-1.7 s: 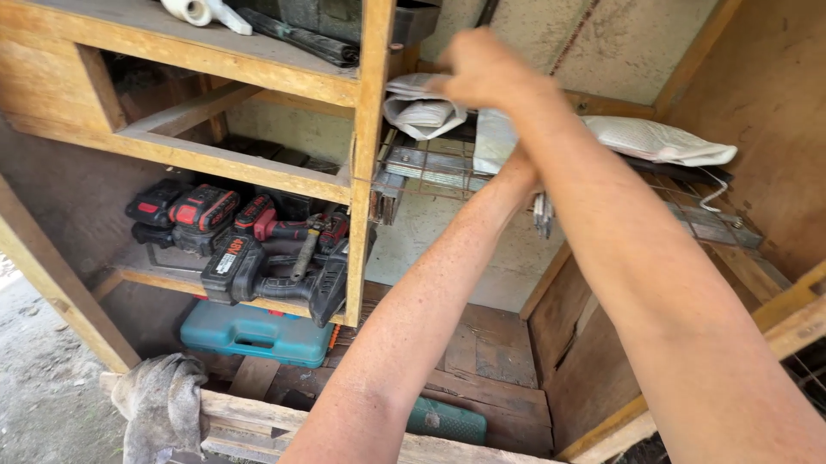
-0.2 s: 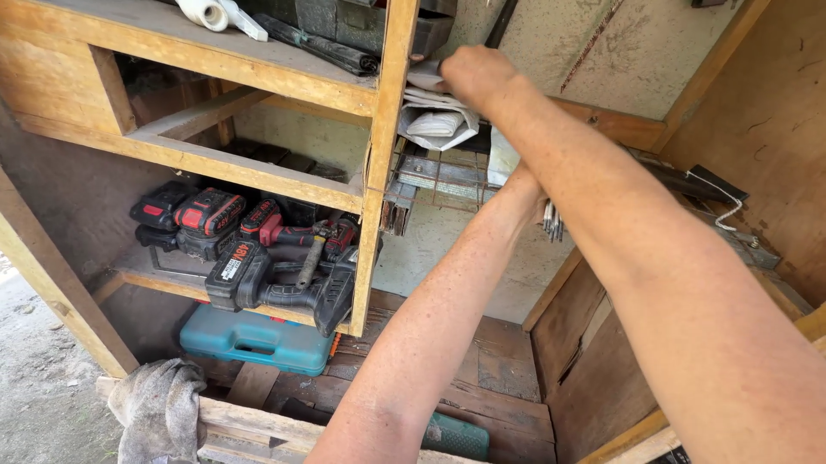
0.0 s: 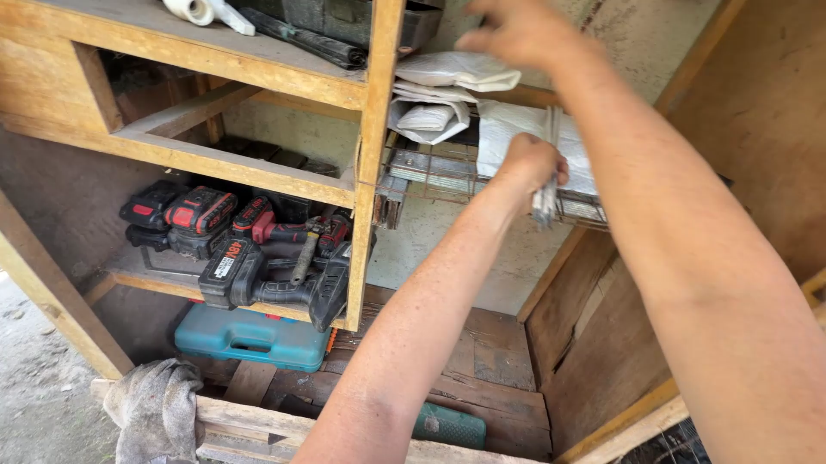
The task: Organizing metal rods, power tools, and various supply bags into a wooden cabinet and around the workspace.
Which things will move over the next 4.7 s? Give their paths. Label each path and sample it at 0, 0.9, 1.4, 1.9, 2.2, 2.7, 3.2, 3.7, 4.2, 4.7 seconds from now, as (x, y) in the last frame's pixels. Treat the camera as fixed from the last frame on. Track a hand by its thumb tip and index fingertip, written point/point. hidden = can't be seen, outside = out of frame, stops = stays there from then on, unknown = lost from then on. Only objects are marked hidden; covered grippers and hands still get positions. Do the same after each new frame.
small bundle of welding rods: (549, 168) (533, 149) (626, 128) (650, 152) (644, 158) (640, 182) hidden hidden hidden hidden
flat white bag: (529, 142) (609, 140) (583, 136) (620, 165) (605, 159) (608, 177) hidden hidden hidden hidden
left hand: (563, 152)/(561, 159) (543, 138)/(550, 141) (635, 121)/(638, 122) (626, 199)/(601, 162) (628, 191)/(599, 161) (613, 183)/(596, 162) (779, 401)/(798, 330) outside outside outside
right hand: (471, 53)/(477, 28) (668, 131)/(671, 123) (644, 147)/(627, 155) (663, 182)/(664, 180) (668, 197)/(666, 185) (660, 179)/(668, 178) (818, 406)/outside outside outside outside

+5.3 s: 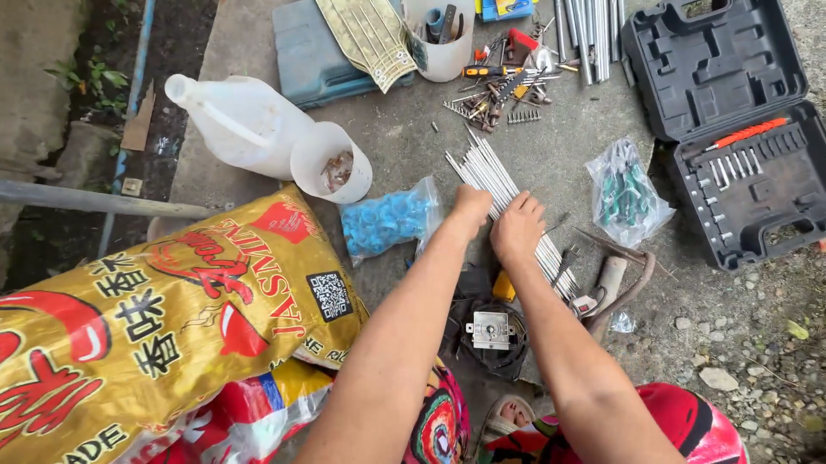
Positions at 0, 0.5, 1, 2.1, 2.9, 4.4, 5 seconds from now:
large bundle of welding rods: (512, 213) (512, 206) (522, 211) (520, 220) (519, 221) (542, 125) (464, 148)
left hand: (486, 199)/(489, 196) (495, 197)/(495, 192) (503, 203)/(504, 200) (499, 194)/(500, 194) (503, 185)/(498, 186) (581, 153)/(581, 146) (499, 146)/(506, 130)
right hand: (506, 219)/(527, 196) (500, 219)/(524, 193) (506, 214)/(529, 191) (514, 222)/(518, 203) (513, 220)/(516, 210) (508, 179)/(510, 162) (523, 211)/(522, 214)

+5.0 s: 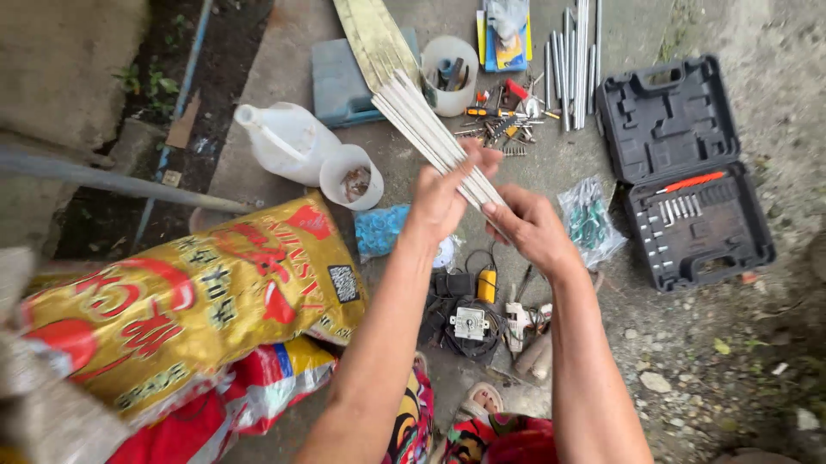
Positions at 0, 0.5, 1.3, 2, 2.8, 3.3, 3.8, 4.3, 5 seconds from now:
large bundle of welding rods: (445, 152) (347, 310) hidden hidden hidden hidden hidden hidden hidden
left hand: (470, 152)/(478, 142) (335, 295)/(380, 241) unknown
right hand: (486, 204)/(486, 208) (402, 341)/(419, 301) unknown

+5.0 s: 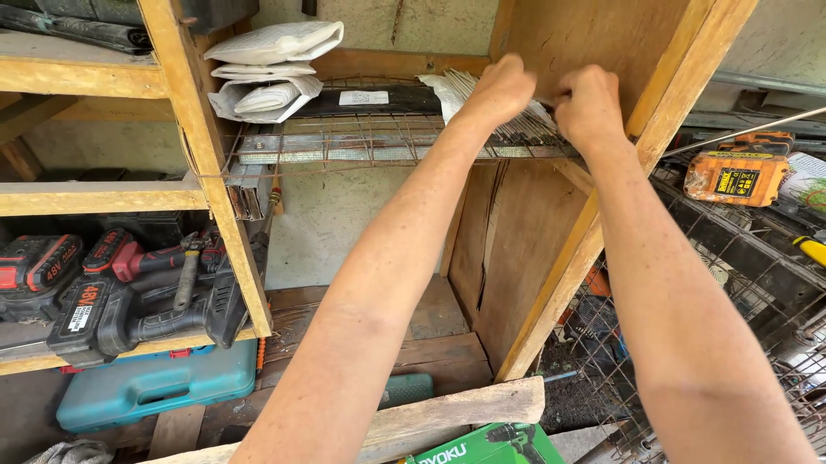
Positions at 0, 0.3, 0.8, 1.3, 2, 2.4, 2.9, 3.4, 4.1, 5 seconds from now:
large bundle of welding rods: (516, 110) (497, 101) (492, 101) (489, 92) hidden hidden hidden hidden hidden hidden
left hand: (532, 79)/(522, 69) (517, 115)/(518, 112) (533, 118)/(519, 108) (551, 133)/(529, 121) (601, 279)/(619, 215) outside outside outside outside outside
right hand: (557, 104)/(550, 94) (548, 128)/(541, 112) (557, 130)/(555, 116) (556, 131)/(563, 118) (636, 278)/(642, 270) outside outside outside outside outside

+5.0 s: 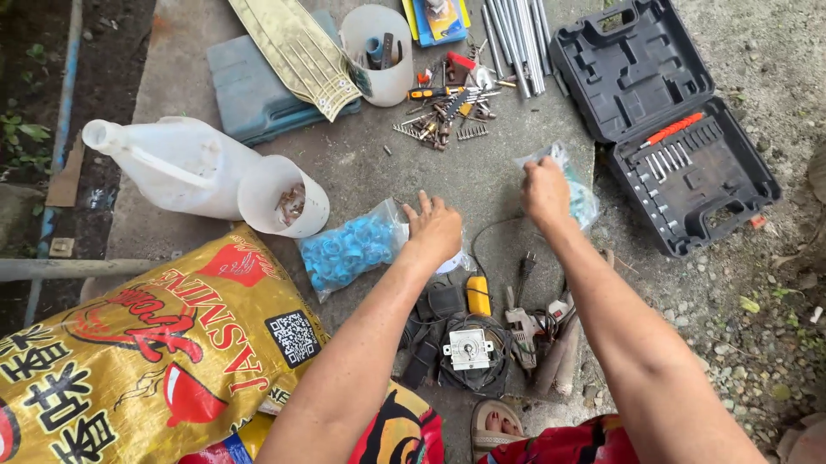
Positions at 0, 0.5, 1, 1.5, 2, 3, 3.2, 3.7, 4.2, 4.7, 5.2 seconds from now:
clear bag of green pliers: (568, 187) (477, 195) (455, 203) (455, 201) (454, 164) stops
stack of hardware packs with small plastic bag: (438, 17) (438, 17) (438, 17) (438, 17) (438, 17) (431, 2) (448, 7) (452, 122) (428, 168) (407, 160) (415, 164)
left hand: (445, 233)/(445, 214) (423, 246)/(428, 238) (399, 246)/(396, 210) (408, 204)/(396, 162) (415, 184)/(415, 172) (399, 187)/(409, 171) (399, 186)/(406, 169) (399, 164)/(398, 152) (388, 145)/(383, 158) (411, 155)/(416, 160) (411, 169)/(409, 172)
right hand: (529, 183)/(527, 173) (484, 196)/(512, 163) (475, 197)/(482, 189) (460, 170)/(465, 151) (441, 40)/(453, 35) (444, 19)/(454, 19) (469, 18)/(470, 17) (491, 137)/(487, 131) (442, 182)/(467, 169) (415, 190)/(428, 165) (468, 154)/(468, 145)

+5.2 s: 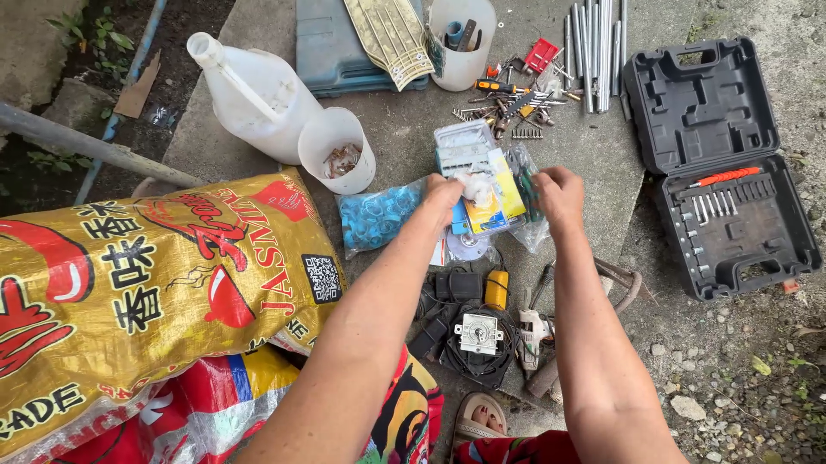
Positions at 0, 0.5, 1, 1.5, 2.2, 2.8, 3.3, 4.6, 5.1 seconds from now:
stack of hardware packs with small plastic bag: (478, 178) (463, 167) (403, 233) hidden hidden hidden hidden hidden hidden
left hand: (469, 180)/(465, 183) (469, 168)/(460, 161) (392, 227)/(409, 199) unknown
right hand: (534, 181)/(534, 172) (468, 178)/(502, 140) (423, 289)/(460, 136) unknown

